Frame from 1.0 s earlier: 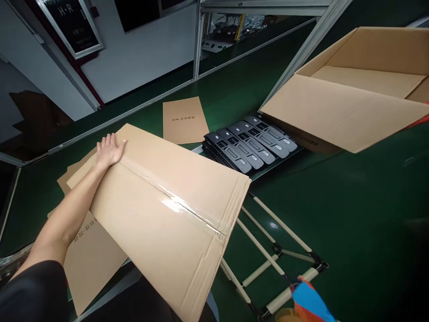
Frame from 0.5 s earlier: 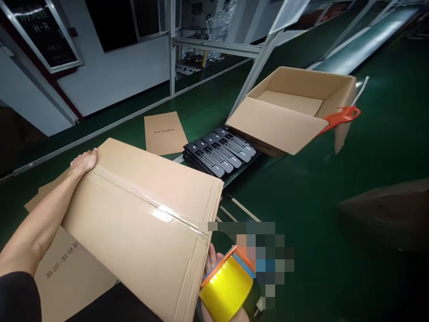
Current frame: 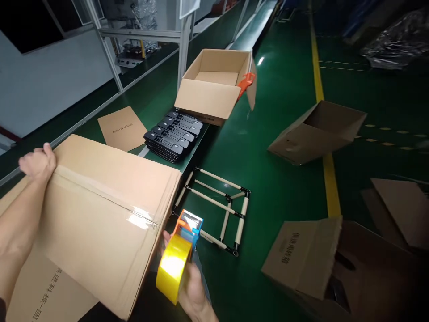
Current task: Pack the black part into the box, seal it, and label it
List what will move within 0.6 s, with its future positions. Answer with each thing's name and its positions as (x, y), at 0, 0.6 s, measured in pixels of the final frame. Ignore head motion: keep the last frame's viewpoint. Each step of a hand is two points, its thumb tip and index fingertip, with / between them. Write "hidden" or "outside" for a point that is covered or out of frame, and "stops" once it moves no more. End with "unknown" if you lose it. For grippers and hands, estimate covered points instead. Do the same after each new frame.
taped cardboard box: (125, 214) (121, 207)
tape dispenser with yellow tape: (180, 255) (213, 208)
right hand: (182, 250)/(171, 237) (213, 212)/(208, 204)

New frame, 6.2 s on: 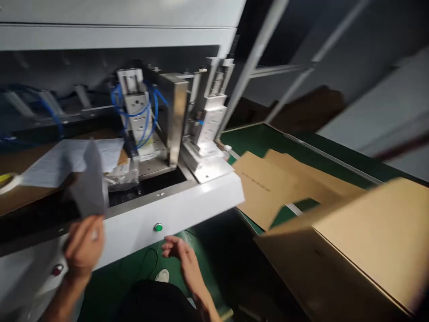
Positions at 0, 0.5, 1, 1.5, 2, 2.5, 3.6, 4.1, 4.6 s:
printed sheet of labels: (90, 183) (157, 242) (173, 241) (179, 236) (174, 257) (176, 262) (174, 260) (175, 257) (182, 250)
left hand: (100, 221)/(102, 222) (148, 276)/(146, 286) (150, 219)/(152, 213) (160, 237)/(163, 224) (178, 238)/(176, 248) (177, 240)/(174, 251) (181, 245)/(172, 254) (185, 244)/(175, 250) (183, 248)/(174, 253)
right hand: (178, 236)/(161, 237) (169, 229)/(159, 225) (180, 248)/(174, 252) (197, 228)/(199, 243) (184, 245)/(183, 251) (184, 247)/(184, 254) (184, 251)/(182, 253) (184, 248)/(184, 256) (184, 250)/(189, 263)

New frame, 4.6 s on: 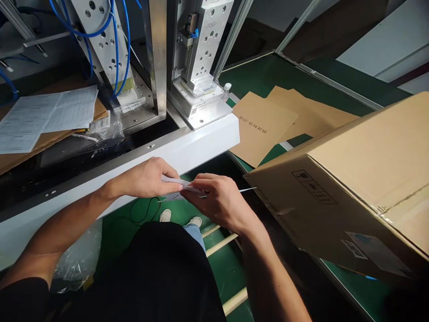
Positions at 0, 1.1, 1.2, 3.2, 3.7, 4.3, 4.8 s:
printed sheet of labels: (182, 188) (182, 192) (183, 193) (193, 191) (195, 192) (194, 199) (192, 206)
left hand: (182, 186)/(174, 191) (184, 183)/(164, 185) (185, 184)/(162, 184) (185, 185)/(184, 179) (185, 186)/(185, 177) (188, 187)/(183, 183) (190, 188)/(182, 188)

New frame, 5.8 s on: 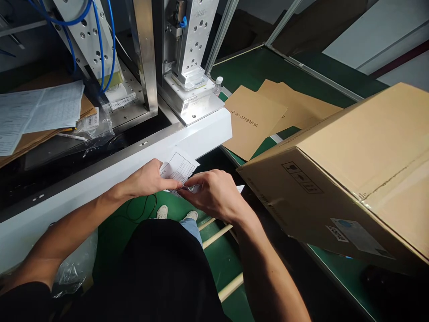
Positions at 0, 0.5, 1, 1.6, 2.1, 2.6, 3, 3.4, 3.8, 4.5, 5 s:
printed sheet of labels: (192, 191) (191, 189) (190, 190) (189, 190) (190, 191) (182, 196) (177, 197) (174, 184) (61, 119) (40, 108) hidden
small white paper label: (179, 167) (178, 165) (177, 164) (176, 163) (177, 162) (176, 164) (159, 153) (134, 170) outside (8, 134) (189, 215)
left hand: (184, 183)/(182, 182) (183, 185)/(180, 179) (180, 181)/(180, 177) (180, 184)/(179, 178) (181, 182)/(182, 176) (183, 184)/(182, 175) (177, 170)/(174, 165) (147, 186)/(151, 169) (15, 124)/(8, 125) (46, 138)/(39, 140) (194, 225)/(188, 227)
right hand: (181, 187)/(183, 191) (182, 184)/(185, 191) (179, 184)/(179, 188) (181, 187)/(180, 188) (180, 186)/(182, 192) (183, 187)/(183, 191) (183, 185)/(186, 192) (171, 167)/(181, 177) (172, 138)/(178, 134) (179, 189)/(177, 190) (197, 207)/(193, 213)

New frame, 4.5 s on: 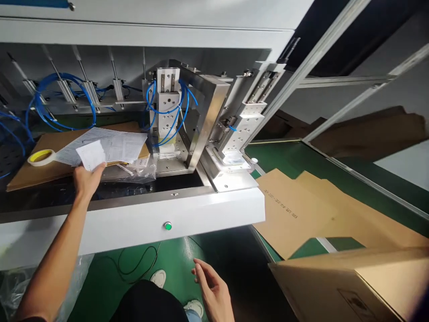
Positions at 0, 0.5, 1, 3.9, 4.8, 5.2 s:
small white paper label: (91, 156) (198, 301) outside outside outside outside
left hand: (109, 165)/(103, 164) outside outside unknown
right hand: (196, 261)/(190, 260) (214, 298)/(207, 303) outside outside outside outside

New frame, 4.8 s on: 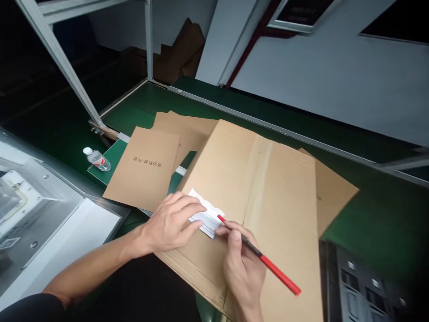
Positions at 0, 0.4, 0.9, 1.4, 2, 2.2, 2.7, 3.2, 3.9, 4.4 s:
small white paper label: (205, 213) (196, 214) (199, 215) (198, 218) (208, 211) (209, 215) stops
red and black marker: (260, 256) (269, 253) (246, 236) (266, 258) (228, 252) (221, 251) (219, 250) (236, 250) (228, 245) (226, 240)
small red marker cap: (221, 218) (227, 216) (210, 233) (207, 238) (197, 222) (197, 218) (190, 230) (191, 230) (191, 226) (191, 225)
left hand: (203, 223)/(208, 219) (197, 220)/(208, 212) (211, 234)/(203, 235) (209, 240)/(200, 240) (198, 221)/(196, 220) (200, 219)/(197, 217) (192, 230)/(191, 227) (193, 228)/(192, 226) (192, 224)/(191, 222) (193, 222)/(191, 221)
right hand: (232, 228)/(222, 223) (246, 228)/(231, 221) (220, 221)/(209, 233) (251, 229)/(243, 222) (217, 230)/(212, 214) (210, 228)/(207, 215) (209, 226)/(213, 217) (219, 212)/(204, 209) (198, 216)/(203, 224) (200, 211)/(204, 224)

